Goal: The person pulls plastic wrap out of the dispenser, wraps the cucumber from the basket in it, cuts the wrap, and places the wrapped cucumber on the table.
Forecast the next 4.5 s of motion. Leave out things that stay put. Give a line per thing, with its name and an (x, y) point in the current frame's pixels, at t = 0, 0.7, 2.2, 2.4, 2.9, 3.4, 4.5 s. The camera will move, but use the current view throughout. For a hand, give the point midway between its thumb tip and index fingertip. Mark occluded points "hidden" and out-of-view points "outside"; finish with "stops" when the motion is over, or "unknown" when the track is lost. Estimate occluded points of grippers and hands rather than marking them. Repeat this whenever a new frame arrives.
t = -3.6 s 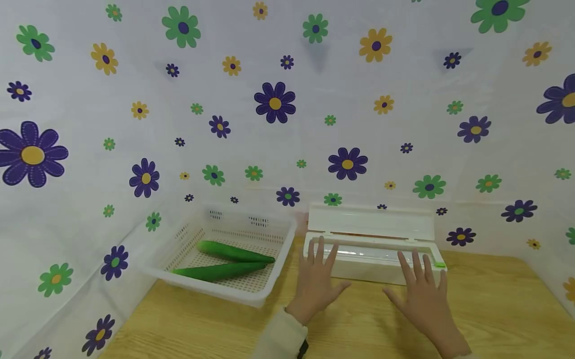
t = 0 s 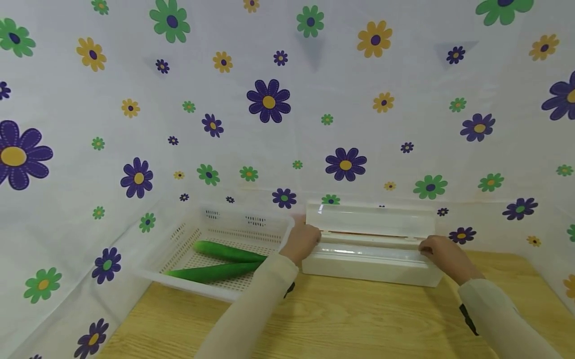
clear plastic wrap: (370, 246) (370, 244) (372, 238) (372, 237) (374, 234) stops
right hand: (403, 249) (405, 245) (414, 230) (416, 229) (420, 225) (422, 221) (432, 225)

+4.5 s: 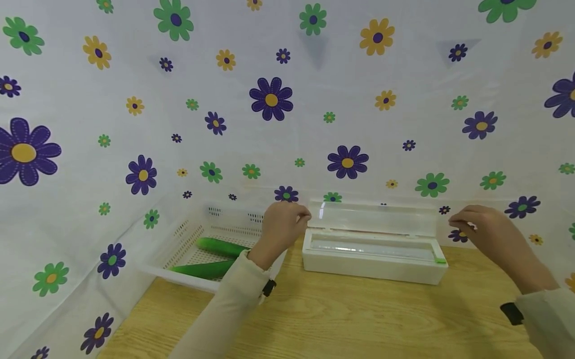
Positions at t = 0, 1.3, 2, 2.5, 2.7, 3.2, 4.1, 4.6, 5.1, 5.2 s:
clear plastic wrap: (378, 232) (380, 257) (379, 291) (374, 299) stops
right hand: (434, 223) (446, 268) (435, 332) (422, 343) (422, 342) (420, 341) (428, 338) (396, 339) (373, 343) (373, 343)

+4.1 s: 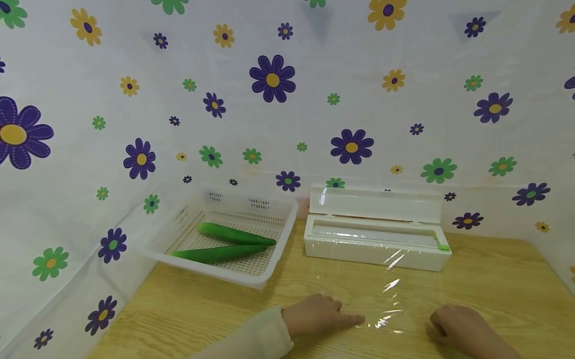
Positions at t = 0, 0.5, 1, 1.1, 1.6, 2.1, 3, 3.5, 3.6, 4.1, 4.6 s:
green cucumber: (219, 254) (219, 254) (219, 254) (219, 254) (219, 254) (219, 254) (228, 246) (228, 247) (228, 246) (233, 244) (234, 242)
left hand: (338, 312) (339, 313) (341, 316) (337, 316) (283, 252) (232, 240) (217, 248) (214, 248) (215, 248) (223, 246) (225, 244)
right hand: (428, 325) (396, 325) (373, 328) (373, 328) (372, 329) stops

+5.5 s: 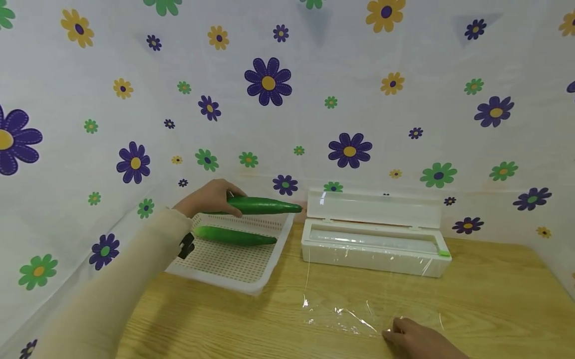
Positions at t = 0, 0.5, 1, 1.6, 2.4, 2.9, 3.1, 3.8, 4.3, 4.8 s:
green cucumber: (244, 205) (292, 211) (357, 261) (374, 302) (376, 311) stops
left hand: (240, 206) (279, 214) (336, 258) (352, 293) (357, 303) stops
right hand: (369, 343) (372, 337) (374, 339) (375, 341) (375, 340) (377, 342) (396, 341) (425, 336) (431, 330) (422, 310)

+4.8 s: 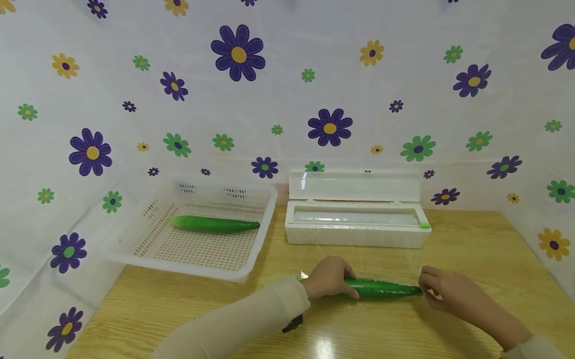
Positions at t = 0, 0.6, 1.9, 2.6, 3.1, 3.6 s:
right hand: (404, 284) (391, 279) (394, 290) (397, 288) stops

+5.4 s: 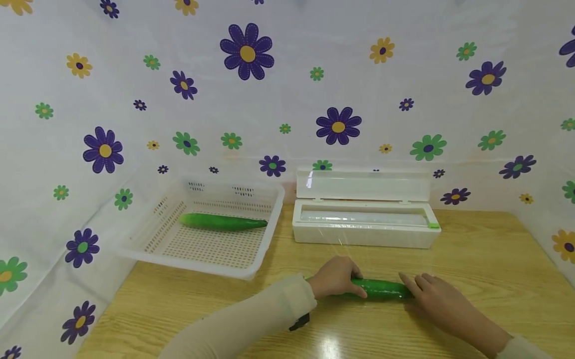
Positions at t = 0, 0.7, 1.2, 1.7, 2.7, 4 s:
left hand: (350, 282) (349, 283) (350, 283) (350, 282) (292, 287) (294, 286)
right hand: (388, 286) (393, 284) (394, 289) (399, 285) stops

